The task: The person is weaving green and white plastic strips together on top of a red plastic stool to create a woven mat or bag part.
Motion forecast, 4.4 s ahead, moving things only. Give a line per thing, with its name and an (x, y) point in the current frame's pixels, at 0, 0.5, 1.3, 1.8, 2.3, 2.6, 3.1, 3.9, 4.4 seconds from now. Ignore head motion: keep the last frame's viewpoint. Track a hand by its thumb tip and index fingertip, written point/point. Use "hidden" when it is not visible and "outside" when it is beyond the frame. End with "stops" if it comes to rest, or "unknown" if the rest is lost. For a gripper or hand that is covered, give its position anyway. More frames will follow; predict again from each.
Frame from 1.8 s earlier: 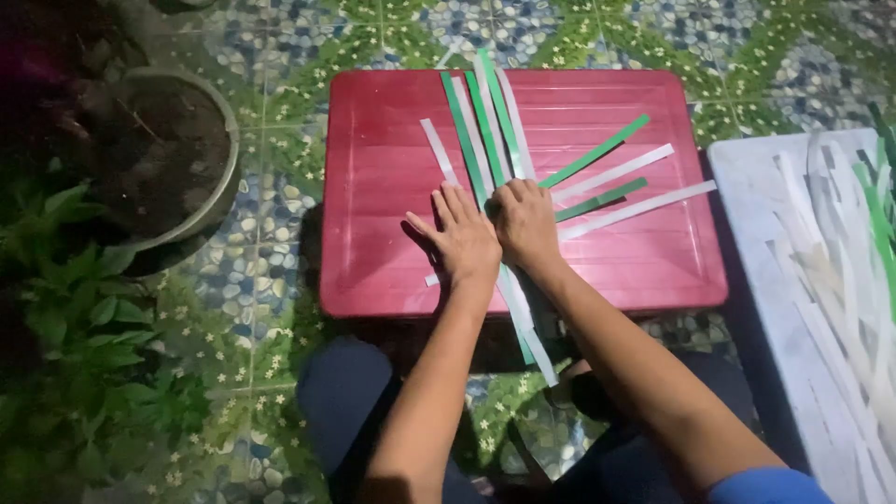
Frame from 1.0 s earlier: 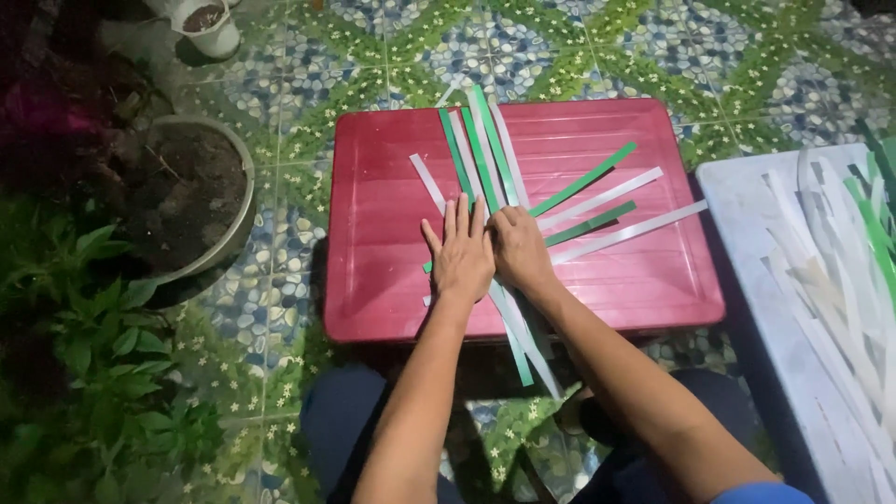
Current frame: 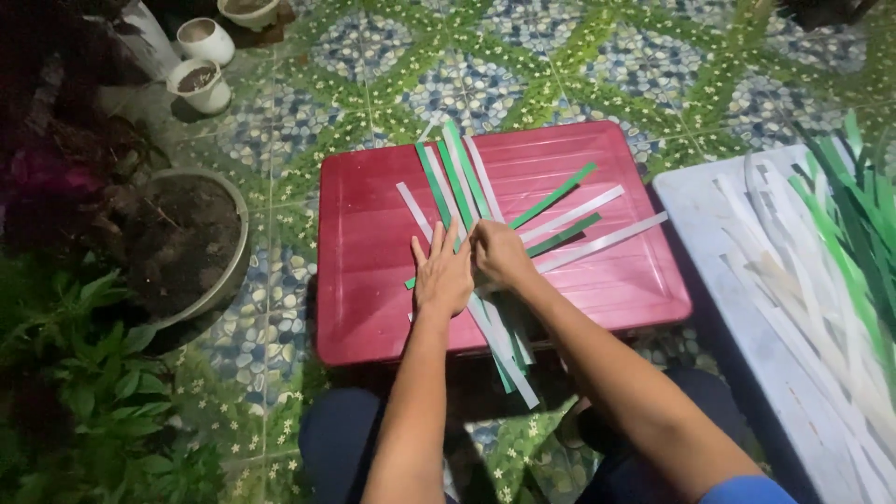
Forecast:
left hand: (468, 256)/(476, 228) (473, 257)/(478, 233) (473, 257)/(465, 260) (479, 255)/(467, 263) (480, 255)/(467, 271) stops
right hand: (477, 241)/(478, 239) (510, 238)/(510, 232) (508, 241)/(510, 239) (515, 238)/(507, 238) (515, 242)/(511, 242) (517, 241)/(511, 242) (514, 247)/(513, 238) (505, 257)/(505, 247) (502, 254)/(506, 250)

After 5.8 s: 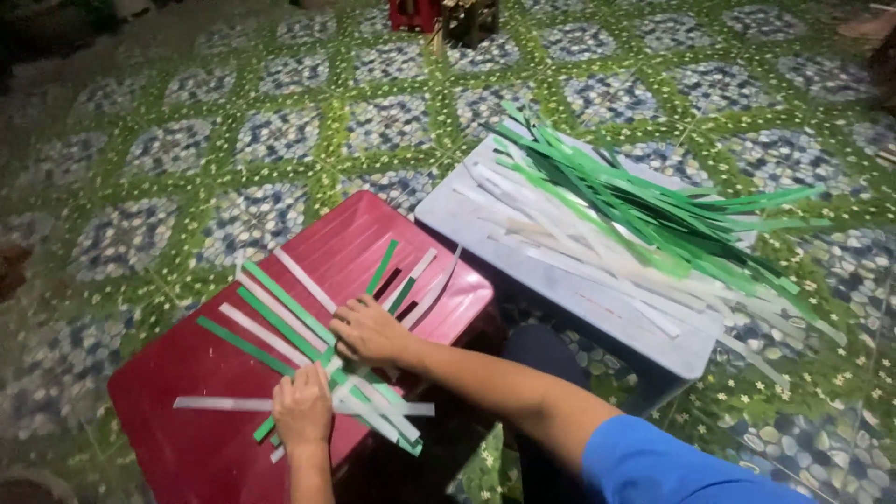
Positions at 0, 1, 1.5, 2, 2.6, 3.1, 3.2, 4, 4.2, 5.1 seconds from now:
white plastic strip: (301, 406) (300, 401) (300, 402) (300, 402) (300, 402) (300, 402) (300, 401) (281, 422) stops
left hand: (315, 360)/(314, 385) (287, 371)/(289, 377) (344, 379)/(327, 359) (338, 356)/(321, 336) stops
right hand: (334, 343)/(340, 330) (607, 249)/(613, 231) (539, 277)/(539, 265) (371, 364)/(376, 351) (412, 386)/(402, 377) (416, 397)/(417, 386) (419, 401)/(418, 392) (389, 493)/(383, 492) (395, 451)/(399, 468) (386, 467)/(391, 477)

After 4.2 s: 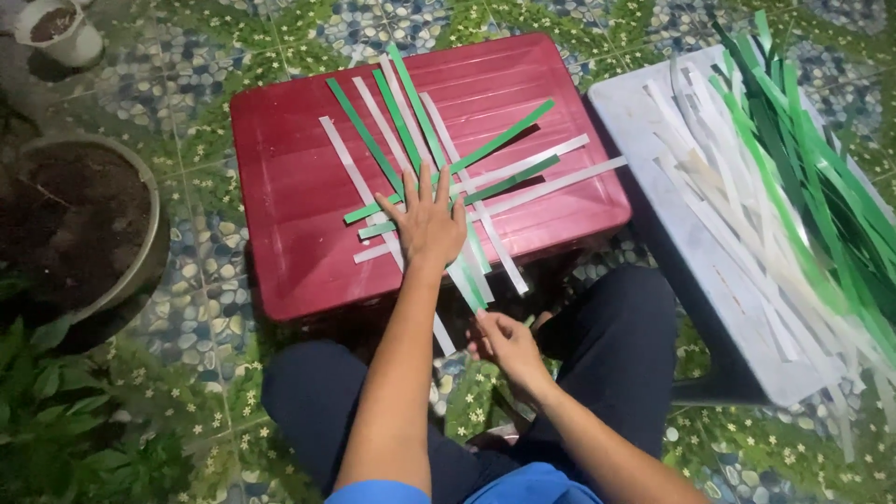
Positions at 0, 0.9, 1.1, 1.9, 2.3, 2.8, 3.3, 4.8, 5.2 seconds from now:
left hand: (459, 201)/(445, 170) (460, 200)/(445, 168) (460, 201)/(445, 169) (460, 204)/(445, 171) (459, 203)/(445, 171) (459, 205)/(445, 172) (459, 205)/(443, 172) (456, 205)/(440, 174) (440, 205)/(433, 175)
right hand: (472, 313)/(465, 329) (457, 322)/(456, 333) (457, 324)/(456, 335) (466, 298)/(466, 304) (459, 301)/(462, 304) (485, 291)/(480, 299) (483, 297)/(485, 305) (530, 265)/(549, 270) (457, 187)/(453, 164)

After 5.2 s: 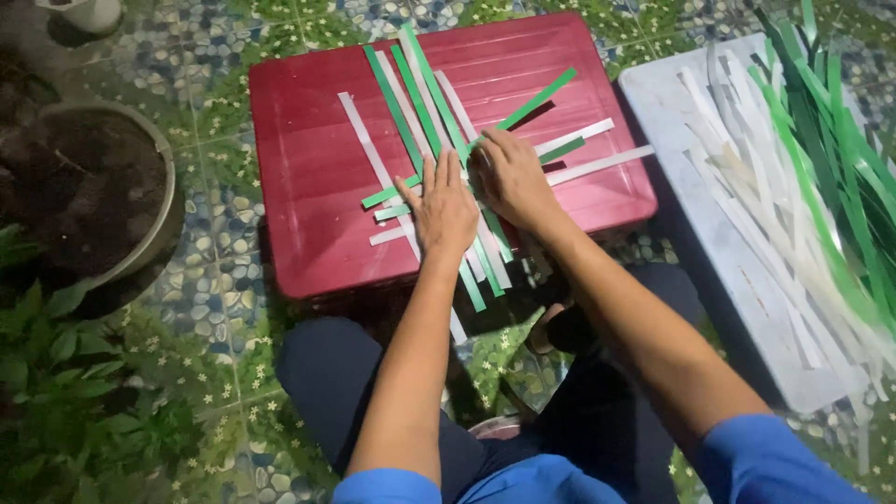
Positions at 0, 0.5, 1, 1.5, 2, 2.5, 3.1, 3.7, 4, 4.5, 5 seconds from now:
white plastic strip: (400, 214) (400, 214) (400, 214) (389, 207) (406, 230) (402, 245) (387, 229) (385, 227) (384, 226) (377, 225) (378, 236)
left hand: (461, 185)/(455, 153) (457, 185)/(446, 147) (462, 181)/(442, 155) (464, 184)/(423, 161) (459, 178)/(424, 167) (456, 176)/(432, 174) (448, 178)/(443, 180) (444, 161)/(441, 177) (444, 158)/(439, 175) (447, 164)/(434, 163) (379, 135)/(372, 123)
right hand: (479, 167)/(477, 142) (458, 174)/(451, 147) (460, 179)/(449, 159) (460, 178)/(447, 159) (457, 176)/(449, 157) (464, 175)/(456, 161) (476, 175)/(463, 169) (466, 159)/(464, 169) (467, 155)/(466, 169) (473, 168)/(463, 153) (466, 239)/(458, 227)

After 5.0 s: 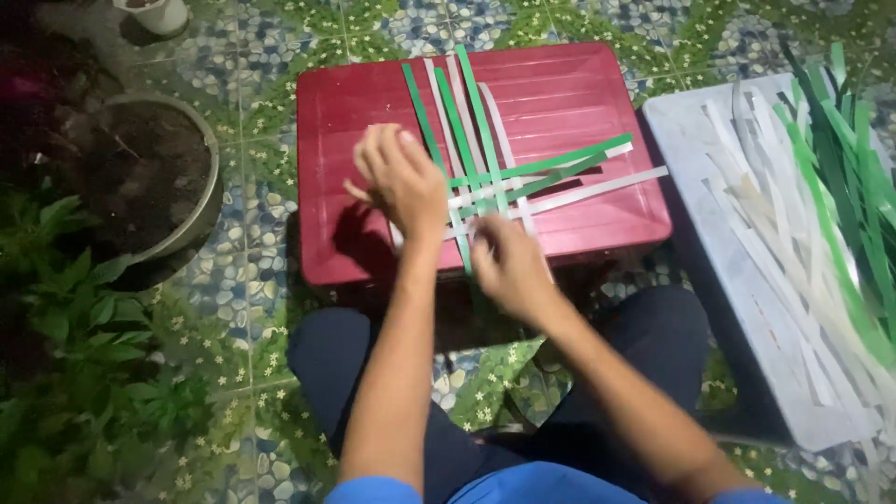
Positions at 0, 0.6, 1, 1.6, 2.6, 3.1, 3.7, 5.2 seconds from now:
white plastic strip: (395, 231) (396, 248) (407, 315) (485, 275) (589, 219) (602, 224) (575, 226) (564, 299)
left hand: (405, 139)/(400, 128) (274, 279)/(281, 271) (294, 323)/(304, 316) (332, 348)/(293, 332) (341, 351)/(294, 339) (343, 350)/(296, 338) (371, 353)/(371, 339) (395, 357)/(390, 321)
right hand: (477, 241)/(470, 230) (411, 332)/(410, 337) (450, 387)/(455, 400) (554, 370)/(538, 360) (604, 275)/(598, 273) (623, 285)/(617, 273) (583, 299)/(583, 287) (593, 374)/(588, 340)

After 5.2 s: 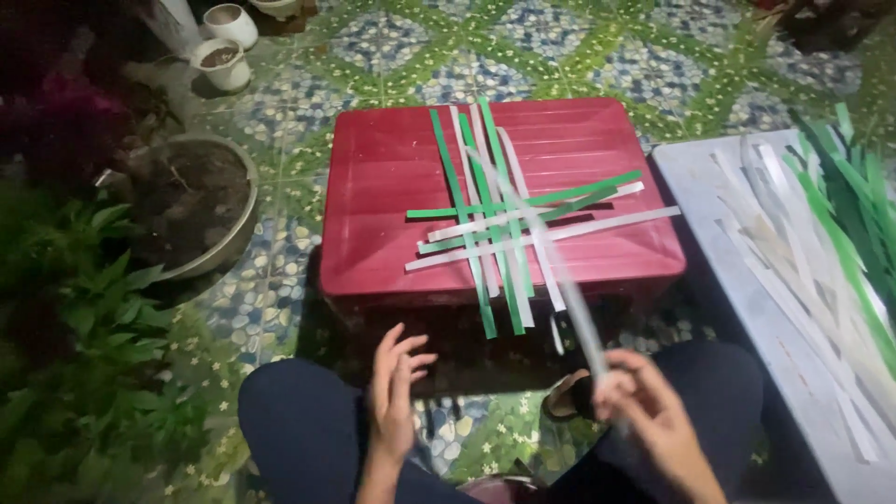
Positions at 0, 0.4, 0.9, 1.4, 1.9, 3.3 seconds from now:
white plastic strip: (577, 311) (448, 408) (596, 327) (644, 315) (641, 313) (666, 336)
left hand: (401, 359)/(400, 327) (408, 364)/(451, 359) (433, 264)/(412, 232) (470, 203)/(444, 177) (462, 215)/(450, 192) (550, 202)/(558, 171)
right hand: (608, 395)/(603, 359) (492, 473)/(483, 450) (591, 343)/(588, 324) (639, 324)/(637, 307) (629, 309)/(637, 291) (666, 332)/(664, 297)

